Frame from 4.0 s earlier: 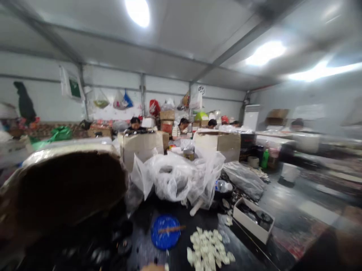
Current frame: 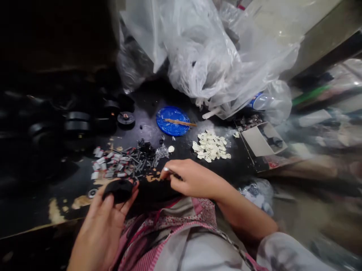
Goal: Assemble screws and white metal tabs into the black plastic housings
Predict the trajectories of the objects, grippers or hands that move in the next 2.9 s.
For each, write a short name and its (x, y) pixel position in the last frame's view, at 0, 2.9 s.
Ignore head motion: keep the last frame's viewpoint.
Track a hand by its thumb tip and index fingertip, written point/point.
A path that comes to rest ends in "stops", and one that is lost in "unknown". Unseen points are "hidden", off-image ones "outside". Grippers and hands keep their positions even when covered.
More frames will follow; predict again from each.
black round plastic housing: (118, 191) (150, 162)
small metal hand tool: (170, 172) (188, 128)
left hand: (121, 195)/(119, 178) (145, 160)/(146, 155)
right hand: (171, 176)/(161, 180) (173, 130)/(177, 134)

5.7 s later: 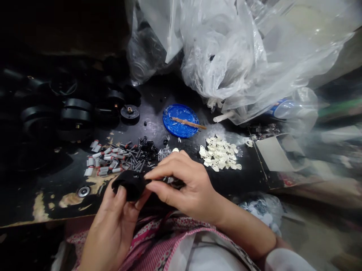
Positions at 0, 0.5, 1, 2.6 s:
black round plastic housing: hidden (131, 196) (131, 191) (116, 191)
small metal hand tool: (173, 181) (168, 190) (158, 204) (169, 172)
right hand: (146, 185)/(145, 180) (139, 199)/(145, 199) (148, 198)/(144, 192) (166, 179)/(163, 180)

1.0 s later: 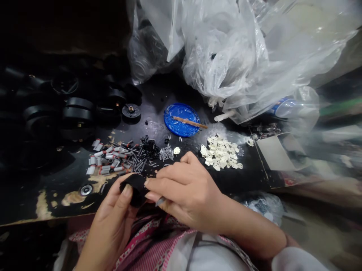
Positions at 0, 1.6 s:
black round plastic housing: (134, 189) (118, 189)
small metal hand tool: (161, 202) (171, 171)
left hand: (136, 184)/(132, 179) (121, 190)/(114, 180)
right hand: (151, 196)/(147, 190) (168, 178)/(165, 178)

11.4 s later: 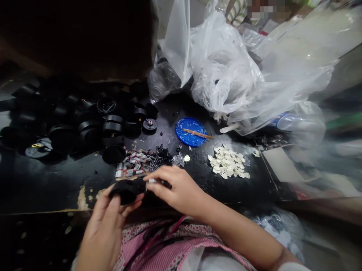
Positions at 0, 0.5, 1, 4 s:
black round plastic housing: (126, 191) (125, 186) (124, 180) (156, 174)
small metal hand tool: (158, 182) (151, 159) (149, 146) (205, 137)
right hand: (148, 182)/(145, 177) (148, 164)/(150, 162) (150, 149)/(149, 150) (191, 137)/(193, 140)

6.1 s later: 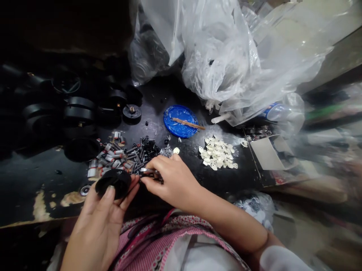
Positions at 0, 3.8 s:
small metal hand tool: (150, 173) (160, 171)
right hand: (142, 177)/(146, 173) (158, 175)/(159, 174)

